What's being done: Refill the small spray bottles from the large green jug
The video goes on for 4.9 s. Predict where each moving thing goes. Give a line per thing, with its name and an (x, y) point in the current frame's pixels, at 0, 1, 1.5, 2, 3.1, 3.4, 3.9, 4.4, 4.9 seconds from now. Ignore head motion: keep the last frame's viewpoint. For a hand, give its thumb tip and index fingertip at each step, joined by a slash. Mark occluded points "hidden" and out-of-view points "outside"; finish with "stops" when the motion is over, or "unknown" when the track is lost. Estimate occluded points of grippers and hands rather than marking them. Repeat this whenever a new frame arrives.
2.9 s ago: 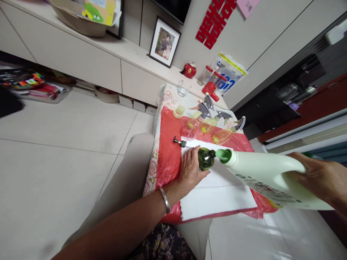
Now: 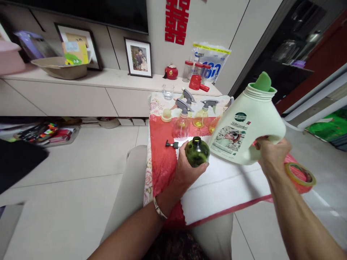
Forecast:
large pale green jug: (247, 124) hidden hidden (236, 130) (267, 154) (272, 163) (269, 161) (272, 159) (276, 158)
left hand: (205, 164)/(189, 142) (191, 153)/(185, 143) (173, 149)/(176, 144) (184, 151)/(183, 141) (206, 166)/(192, 143) stops

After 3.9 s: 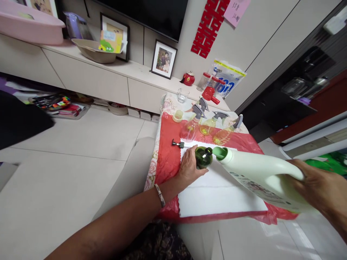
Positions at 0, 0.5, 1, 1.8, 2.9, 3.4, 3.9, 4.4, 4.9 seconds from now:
large pale green jug: (264, 178) (266, 176) (269, 176) (271, 174) (272, 173) (271, 172) (271, 172) (270, 172) (259, 169)
right hand: (288, 177)/(284, 168) (291, 173)/(288, 166) (291, 171)/(289, 163) (291, 167)/(293, 163) (292, 167)/(292, 161) (292, 169)/(292, 162) (291, 168)/(291, 162) (291, 168)/(291, 161) (282, 166)/(281, 162)

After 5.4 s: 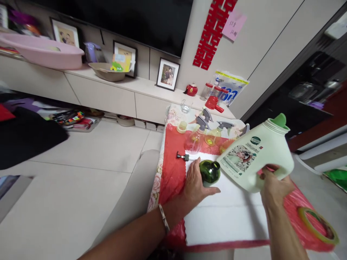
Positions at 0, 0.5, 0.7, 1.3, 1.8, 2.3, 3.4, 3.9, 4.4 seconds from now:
large pale green jug: (255, 155) (245, 154) stops
black pump head with tube: (184, 157) (186, 157) (186, 158) (199, 190) (229, 220) (279, 170) (224, 160) (222, 162) (222, 163)
left hand: (219, 193)/(200, 159) (186, 163)/(193, 156) (181, 157)/(186, 157) (202, 195)/(196, 178) (228, 226)/(216, 197) (205, 183)/(200, 171) (209, 171)/(213, 161) (211, 175)/(213, 161) (210, 175)/(213, 161)
right hand: (263, 166)/(267, 166) (249, 166)/(254, 164) (253, 179)/(268, 175) (216, 219)/(217, 206) (222, 228)/(220, 214) (265, 173)/(273, 160) (219, 165)/(215, 160) (216, 167)/(216, 160) (216, 169)/(218, 159)

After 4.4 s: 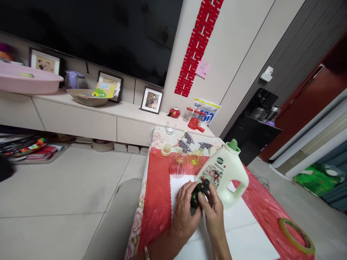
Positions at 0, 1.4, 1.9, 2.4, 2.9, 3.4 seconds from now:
dark green round bottle: (196, 199) (196, 198) (197, 198) (196, 199) (196, 199) (277, 217)
black pump head with tube: (204, 185) (203, 182) (204, 181) (204, 182) (212, 185) (300, 194)
left hand: (195, 200)/(197, 184) (198, 199)/(198, 183) (198, 200)/(198, 184) (196, 200)/(197, 184) (202, 209)/(189, 181) (197, 217)/(200, 199)
right hand: (200, 192)/(201, 181) (198, 189)/(204, 176) (199, 191)/(204, 176) (197, 188)/(201, 183) (207, 189)/(207, 184) (292, 197)/(290, 194)

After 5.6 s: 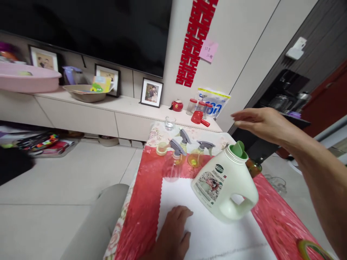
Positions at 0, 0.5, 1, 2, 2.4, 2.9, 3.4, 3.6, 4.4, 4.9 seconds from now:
large pale green jug: (223, 184) (223, 184) (223, 184) (223, 184) (223, 184) (223, 184) (223, 184) (223, 184) (225, 179) (231, 181)
yellow translucent spray bottle: (195, 158) (194, 159) (202, 132) (191, 214) (194, 217) (196, 218) (184, 202) (182, 199) (189, 201) (190, 201)
grey and mint trigger spray head: (205, 146) (202, 147) (218, 122) (207, 198) (210, 204) (227, 203) (237, 231) (201, 238) (192, 246) (192, 246)
left hand: (180, 237)/(193, 216) (181, 236)/(194, 216) (181, 229)/(189, 211) (193, 232)/(183, 196) (195, 239)/(188, 199) (196, 242)/(189, 201) (188, 219)/(176, 190) (186, 214)/(173, 187) (190, 219)/(181, 189) (190, 219)/(181, 189)
right hand: (227, 125)/(223, 121) (197, 144)/(201, 141) (213, 120)/(220, 120) (204, 213)/(208, 187) (198, 210)/(208, 181) (211, 205)/(214, 186) (238, 237)/(230, 215) (206, 238)/(200, 225) (230, 203)/(238, 195) (241, 192)/(247, 193)

